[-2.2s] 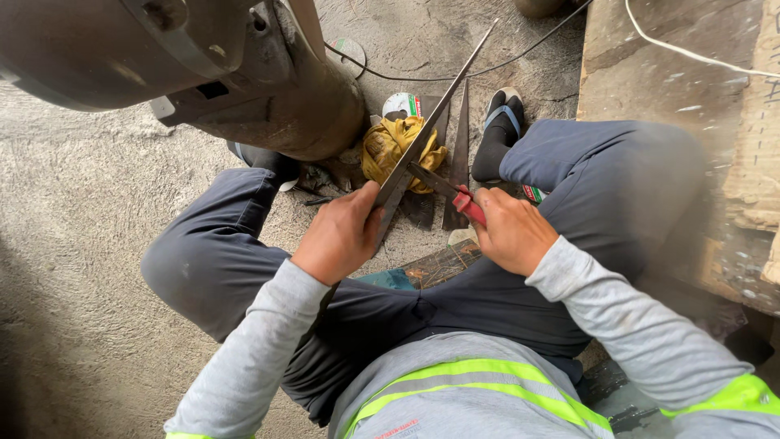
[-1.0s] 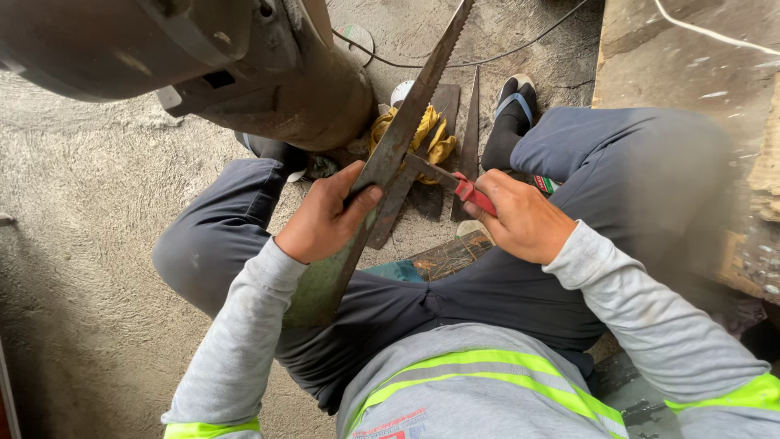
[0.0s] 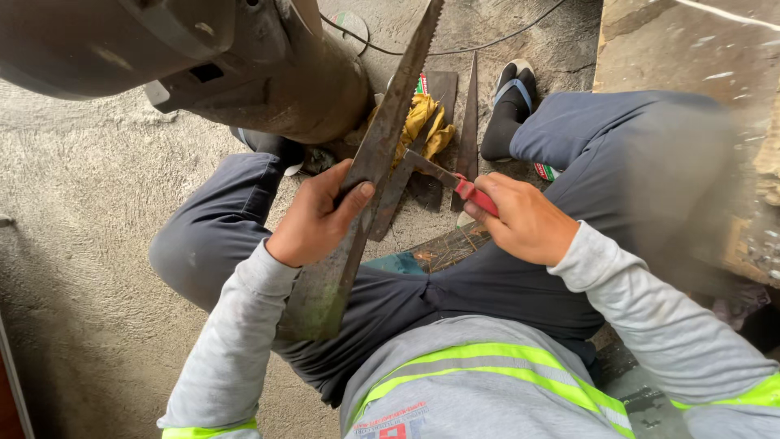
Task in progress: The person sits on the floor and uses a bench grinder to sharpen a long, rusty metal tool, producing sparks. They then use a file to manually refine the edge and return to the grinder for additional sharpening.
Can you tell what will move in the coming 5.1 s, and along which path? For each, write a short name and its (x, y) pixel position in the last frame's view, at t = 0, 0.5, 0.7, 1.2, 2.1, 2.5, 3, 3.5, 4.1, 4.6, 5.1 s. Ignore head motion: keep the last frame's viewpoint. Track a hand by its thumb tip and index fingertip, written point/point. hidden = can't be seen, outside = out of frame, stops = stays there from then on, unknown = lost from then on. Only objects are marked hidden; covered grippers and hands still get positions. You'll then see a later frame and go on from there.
long rusty tapered saw blade: (372, 165) (372, 168) (391, 168) (364, 152) (368, 159) (396, 163) (376, 159) stops
red-handled pliers: (462, 187) (451, 195) (435, 185) (447, 178) (451, 186) (437, 186) (458, 186) (451, 190) (456, 189) (455, 191) (457, 206)
left hand: (370, 192)/(371, 180) (369, 195)/(362, 190) (386, 185)/(376, 181) (364, 176)/(366, 175) (365, 177)/(369, 185) (393, 177)/(384, 174) (377, 173)/(378, 178) (382, 168)/(374, 166) (374, 173)/(372, 183) (374, 174)/(377, 184) (378, 167)/(377, 168)
right hand: (470, 213)/(476, 196) (476, 219)/(468, 190) (465, 212)/(464, 189) (458, 202)/(481, 200) (460, 209)/(474, 197) (469, 209)/(470, 191) (467, 211)/(480, 201) (476, 210)/(480, 195) (467, 214)/(482, 203) (475, 215)/(478, 195) (468, 228)/(475, 214)

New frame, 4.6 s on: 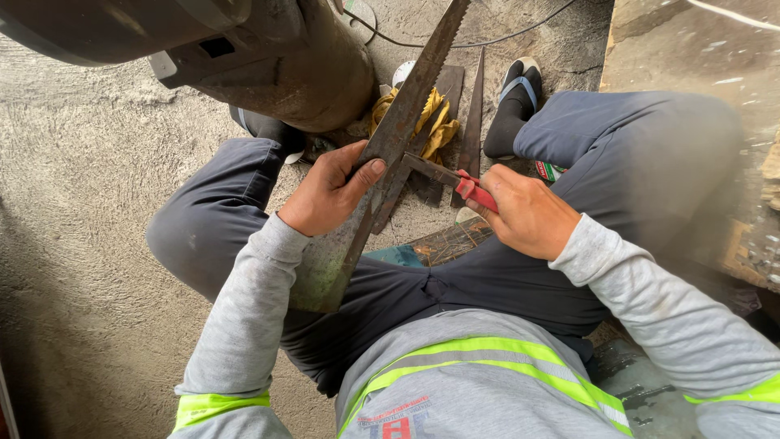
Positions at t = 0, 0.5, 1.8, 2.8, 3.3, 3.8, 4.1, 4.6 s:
long rusty tapered saw blade: (385, 149) (386, 146) (402, 182) (395, 40) (389, 31) (395, 32) (397, 30) (396, 18)
left hand: (382, 165)/(384, 176) (386, 158)/(384, 159) (401, 179)/(437, 170) (416, 131)/(458, 110) (424, 116)/(457, 109) (434, 113)/(467, 109) (435, 105)/(467, 101) (437, 93)/(465, 90)
right hand: (482, 211)/(486, 191) (475, 224)/(482, 210) (416, 98)/(409, 115) outside outside outside outside outside

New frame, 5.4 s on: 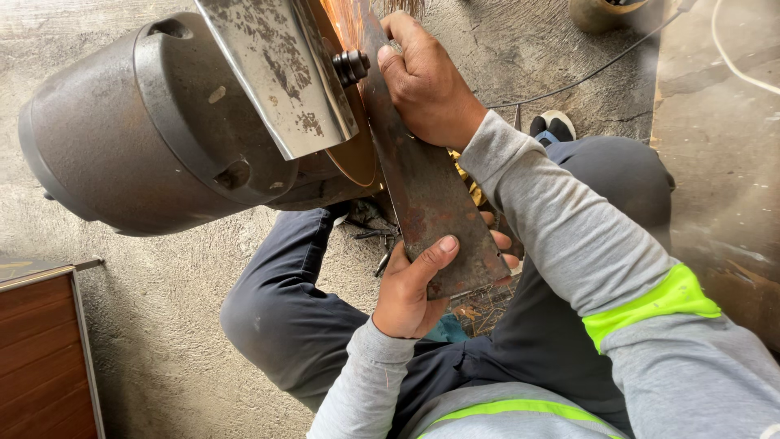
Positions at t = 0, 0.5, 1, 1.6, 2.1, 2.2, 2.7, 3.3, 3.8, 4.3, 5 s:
long rusty tapered saw blade: (412, 159) (409, 148) (408, 144) (414, 178) (430, 245) (428, 250) (430, 269) (425, 266) (423, 252) (423, 238) (418, 214)
left hand: (450, 241)/(480, 217) (446, 231)/(477, 207) (445, 223)/(476, 199) (453, 270)/(479, 245) (467, 371)/(486, 350) (471, 383)/(491, 361) (485, 407)/(507, 378) (482, 403)/(507, 375) (486, 385)/(507, 359) (483, 371)/(505, 346) (480, 354)/(500, 322)
right hand: (383, 45)/(371, 48) (383, 39)/(378, 42) (383, 33)/(376, 37) (387, 72)/(385, 69) (422, 117)/(424, 135) (409, 129)/(419, 144) (400, 136)/(408, 143) (394, 129)/(403, 140) (389, 111)/(400, 120) (383, 91)/(394, 103) (374, 48)/(386, 72)

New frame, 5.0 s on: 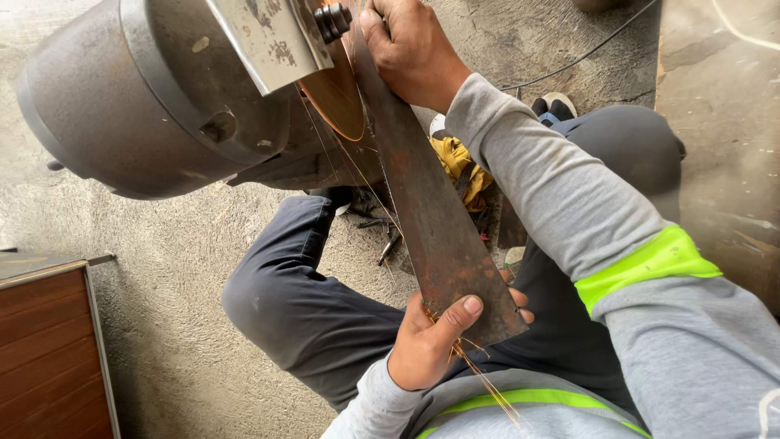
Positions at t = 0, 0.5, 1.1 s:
long rusty tapered saw blade: (412, 171) (419, 207) (472, 219)
left hand: (474, 301)/(496, 275) (482, 336)/(505, 314) (388, 304)/(476, 333)
right hand: (366, 13)/(379, 38) (375, 56)/(387, 67) (518, 57)/(499, 61)

